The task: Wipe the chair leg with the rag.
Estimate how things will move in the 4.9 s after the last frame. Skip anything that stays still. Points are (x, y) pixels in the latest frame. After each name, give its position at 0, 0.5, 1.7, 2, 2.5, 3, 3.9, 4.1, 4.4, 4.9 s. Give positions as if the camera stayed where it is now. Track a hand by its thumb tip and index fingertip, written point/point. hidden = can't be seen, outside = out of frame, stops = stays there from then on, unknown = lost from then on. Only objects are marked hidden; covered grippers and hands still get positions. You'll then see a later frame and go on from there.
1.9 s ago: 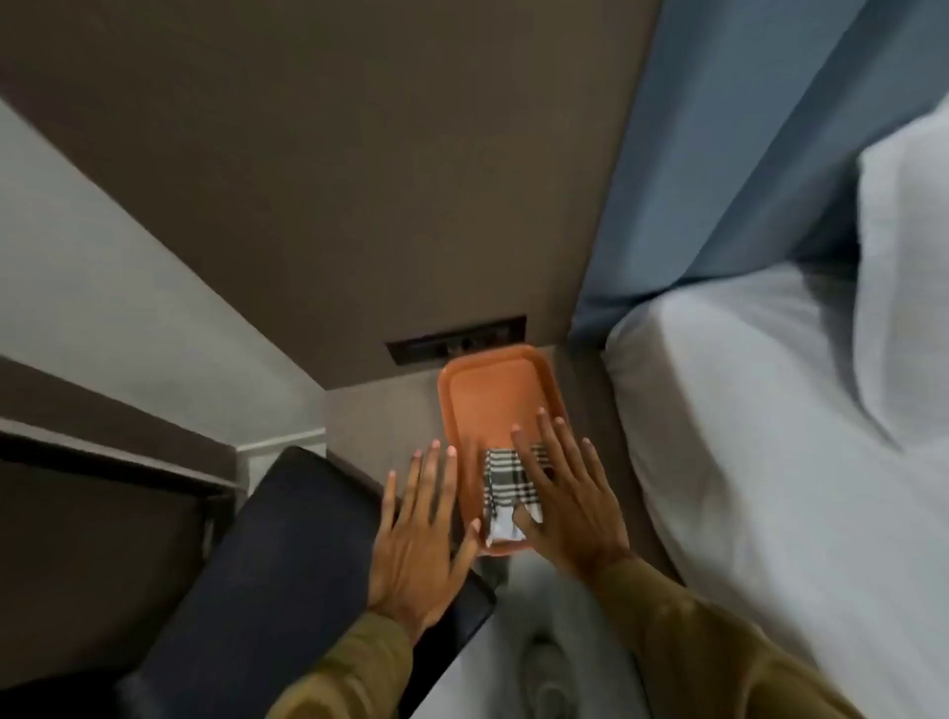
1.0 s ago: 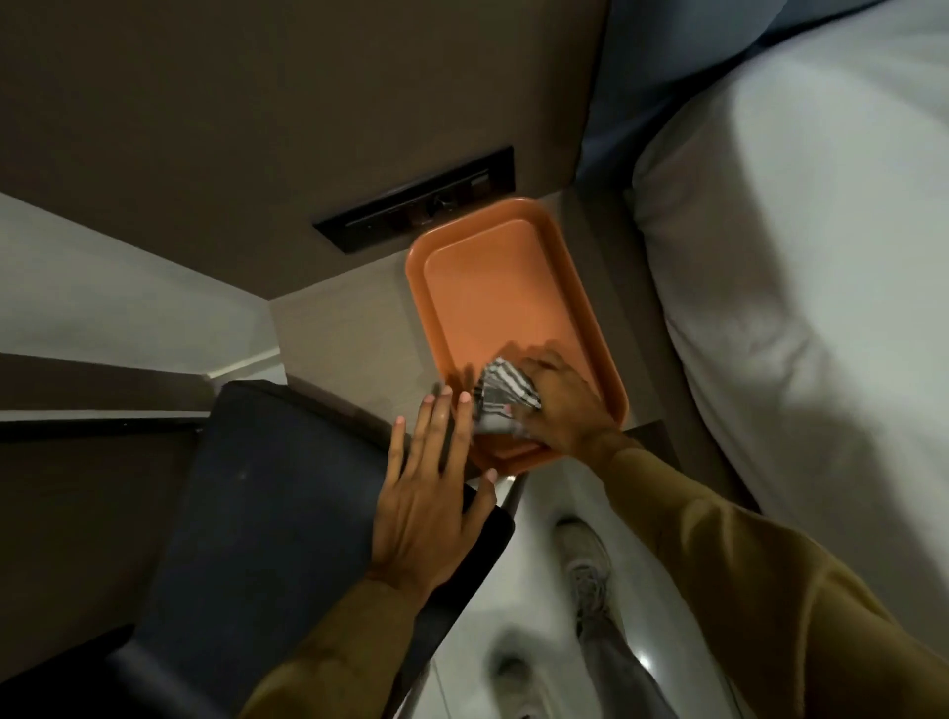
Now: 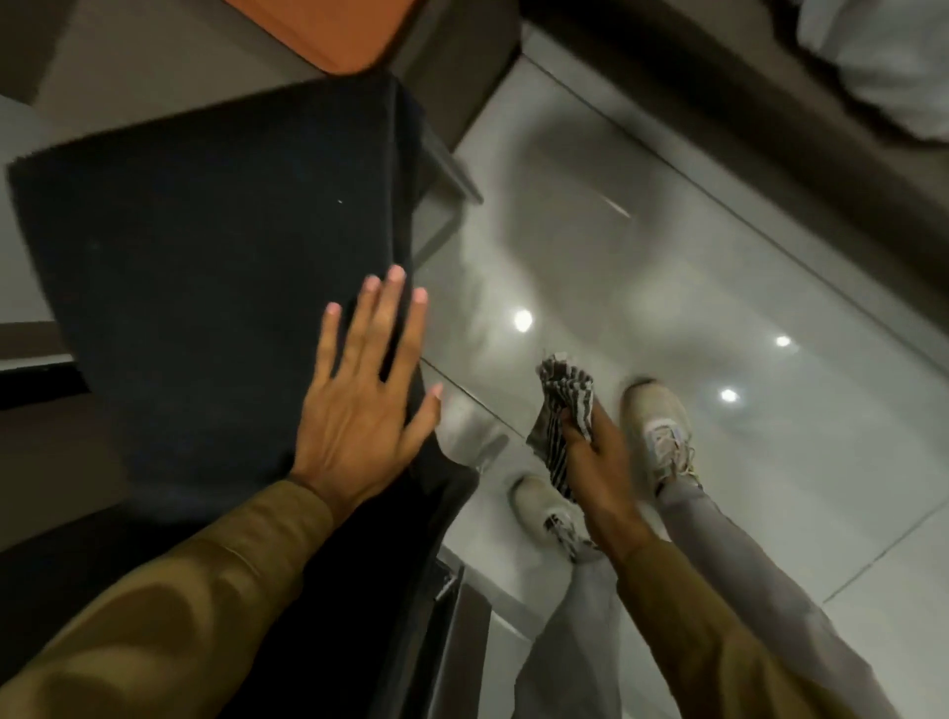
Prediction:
black and white checkered rag: (564, 415) (472, 447) (473, 439) (488, 439) (488, 435) (486, 440) (475, 453) (475, 446) (481, 442) (490, 437)
left hand: (434, 377)/(408, 286) (452, 357)/(415, 282) (446, 358)/(417, 284) stops
right hand: (565, 419)/(561, 384) (480, 456)/(475, 434) (485, 448)/(466, 430) (496, 423)/(492, 412) (506, 426)/(497, 421) (502, 424)/(502, 419) (488, 441)/(478, 428) (487, 447)/(481, 427) (500, 443)/(495, 425) (499, 432)/(491, 429)

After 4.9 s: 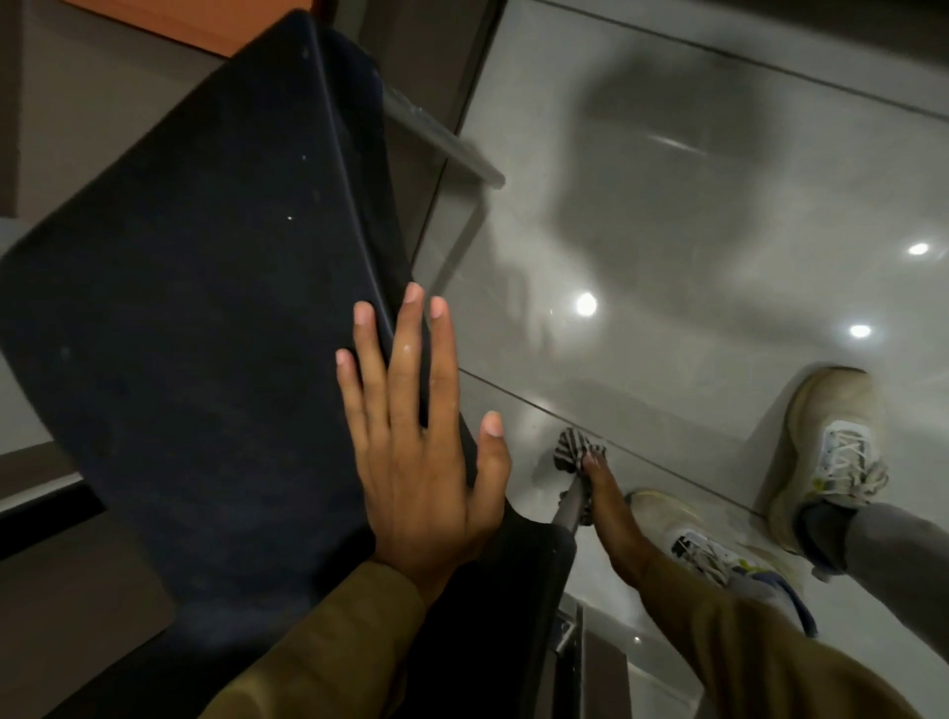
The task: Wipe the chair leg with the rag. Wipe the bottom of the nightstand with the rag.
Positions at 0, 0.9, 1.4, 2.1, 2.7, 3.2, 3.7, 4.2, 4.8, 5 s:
black and white checkered rag: (578, 461) (657, 123) outside (380, 11) (380, 23) (388, 46) (407, 72) (444, 105) (443, 91) outside
left hand: (481, 402)/(424, 306) outside outside outside outside outside outside outside outside outside
right hand: (588, 457)/(576, 451) (711, 79)/(651, 86) outside (358, 38)/(337, 4) (386, 32)/(350, 9) (382, 49)/(339, 32) (419, 84)/(399, 52) (449, 80)/(453, 92) (439, 69)/(438, 80) (372, 24)/outside

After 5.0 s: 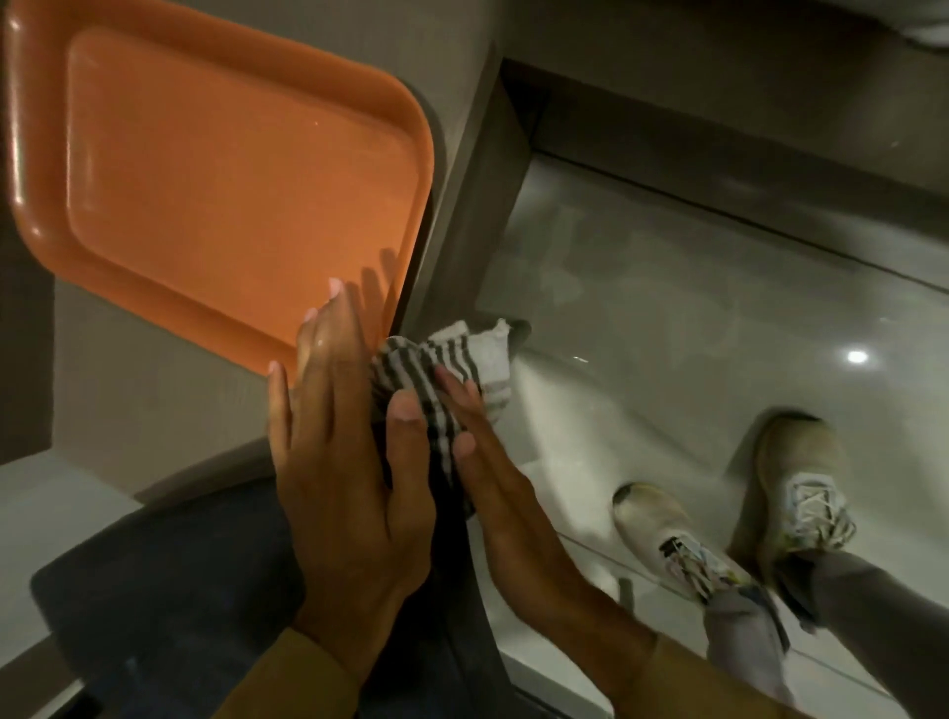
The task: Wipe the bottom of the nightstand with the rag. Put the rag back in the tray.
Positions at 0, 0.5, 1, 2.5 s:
black and white checkered rag: (449, 378) (484, 345) (461, 451) (286, 232)
left hand: (392, 390)/(342, 292) (377, 393)/(329, 299) (275, 393)/(230, 304) (369, 313)/(231, 260)
right hand: (454, 434)/(431, 374) (484, 334)/(497, 316) (465, 405)/(441, 380) (350, 226)/(276, 143)

